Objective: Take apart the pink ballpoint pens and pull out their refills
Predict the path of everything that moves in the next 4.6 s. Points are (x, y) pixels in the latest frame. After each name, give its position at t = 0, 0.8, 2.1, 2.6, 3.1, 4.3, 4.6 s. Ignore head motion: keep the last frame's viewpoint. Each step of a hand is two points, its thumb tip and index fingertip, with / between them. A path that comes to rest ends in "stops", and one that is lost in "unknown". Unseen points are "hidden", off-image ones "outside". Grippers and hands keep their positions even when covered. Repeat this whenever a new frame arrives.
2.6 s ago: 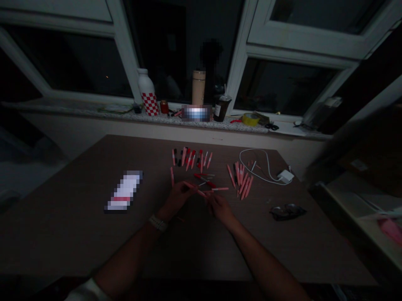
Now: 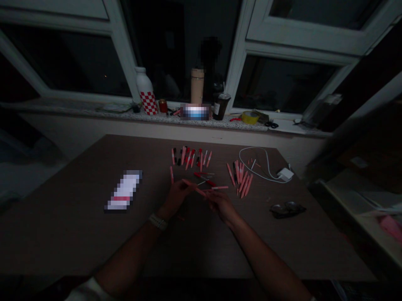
pink ballpoint pen: (197, 189) (196, 186) (210, 177) hidden hidden (217, 159) (219, 161)
right hand: (207, 194)/(203, 197) (208, 192)/(205, 195) (221, 182)/(220, 184) unknown

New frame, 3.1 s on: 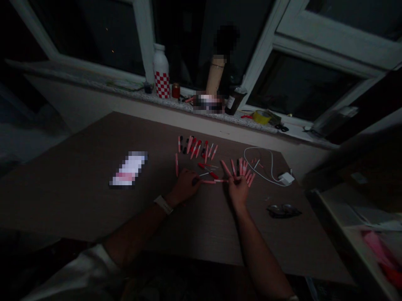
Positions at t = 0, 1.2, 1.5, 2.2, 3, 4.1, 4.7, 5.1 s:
pink ballpoint pen: (233, 168) (233, 168) (233, 168) (237, 166) (238, 161) (219, 182) stops

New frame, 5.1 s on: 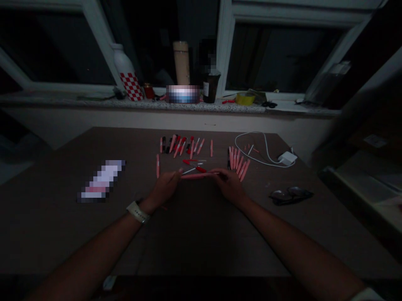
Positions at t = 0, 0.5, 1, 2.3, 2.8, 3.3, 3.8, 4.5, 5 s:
pink ballpoint pen: (197, 175) (199, 175) (199, 175) (208, 172) (211, 174) (214, 176) (213, 181) (215, 196) (213, 199)
thin white pen refill: hidden hidden hidden (188, 176) (190, 179) (195, 186) (195, 187) (196, 183) (195, 183)
left hand: (182, 170)/(177, 185) (189, 176)/(189, 177) (188, 176)/(187, 178) (186, 176)/(189, 175) (185, 177)/(189, 176) (187, 183)/(193, 181) (190, 184)/(190, 182) (191, 183)/(190, 181) (191, 181)/(189, 179)

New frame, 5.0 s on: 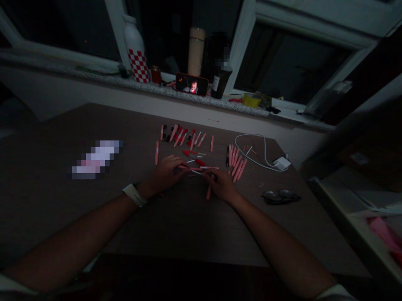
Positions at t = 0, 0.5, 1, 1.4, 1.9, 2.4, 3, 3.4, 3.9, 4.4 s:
pink ballpoint pen: (209, 191) (213, 182) (210, 187) (209, 186) (211, 175) (211, 172) (210, 172) (210, 168) (208, 166) (214, 159)
thin white pen refill: (197, 172) (203, 164) (198, 170) (198, 174) (201, 184) stops
left hand: (190, 171)/(188, 169) (187, 164)/(185, 165) (188, 168)/(186, 170) (189, 170)/(188, 170) (190, 169)/(189, 170) (186, 166)/(191, 162) (188, 167)/(185, 166) (190, 171)/(188, 171) (188, 171)/(191, 168) (188, 174)/(188, 171)
right hand: (204, 175)/(201, 174) (215, 163)/(213, 172) (210, 168)/(209, 174) (209, 168)/(209, 171) (213, 163)/(215, 166) (210, 167)/(216, 164) (211, 167)/(216, 164) (209, 168)/(214, 165) (208, 168)/(209, 162) (217, 163)/(214, 157)

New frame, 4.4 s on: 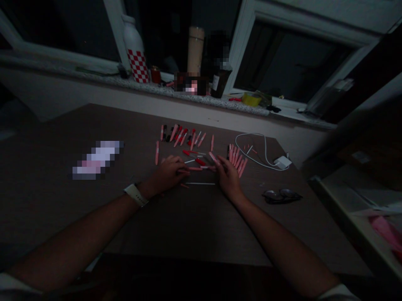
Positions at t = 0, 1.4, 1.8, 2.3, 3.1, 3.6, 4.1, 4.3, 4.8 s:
pink ballpoint pen: (214, 159) (212, 165) (214, 167) stops
red pen cap: (200, 162) (200, 162) (200, 162) (200, 162) (200, 162) (200, 162) (201, 157) (201, 149) (186, 131)
left hand: (189, 174)/(188, 171) (187, 183)/(187, 181) (187, 187)/(186, 182) (188, 177)/(187, 176) (189, 167)/(190, 167) (198, 161)/(197, 158) (199, 157)/(199, 157) (197, 150)/(198, 151) (189, 138)/(180, 140)
right hand: (217, 163)/(215, 157) (210, 170)/(210, 169) (211, 169)/(211, 170) (211, 169)/(212, 170) (208, 173)/(209, 170) (208, 173)/(209, 170) (207, 173)/(209, 170) (206, 172)/(210, 171) (217, 165)/(222, 159)

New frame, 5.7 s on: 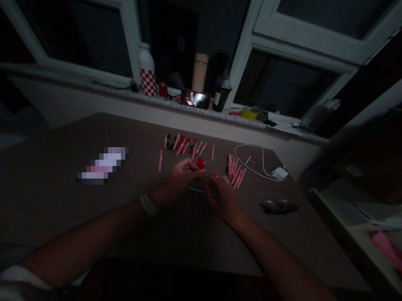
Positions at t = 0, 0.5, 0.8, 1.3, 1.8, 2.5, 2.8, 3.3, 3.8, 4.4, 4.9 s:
red pen cap: (200, 164) (198, 175) (199, 181) (200, 181) (201, 182) (197, 172) (199, 171) (212, 171) (222, 192) stops
left hand: (206, 172)/(197, 171) (199, 179)/(190, 177) (200, 184)/(192, 183) (200, 185)/(193, 184) (198, 181)/(190, 180) (193, 172)/(190, 174) (192, 170)/(191, 177) (197, 178)/(199, 178) (197, 178)/(197, 183) (198, 179)/(202, 179) (197, 176)/(199, 181)
right hand: (207, 187)/(204, 178) (208, 189)/(203, 180) (205, 191)/(200, 182) (204, 191)/(199, 183) (203, 192)/(199, 182) (205, 189)/(201, 184) (208, 186)/(204, 185) stops

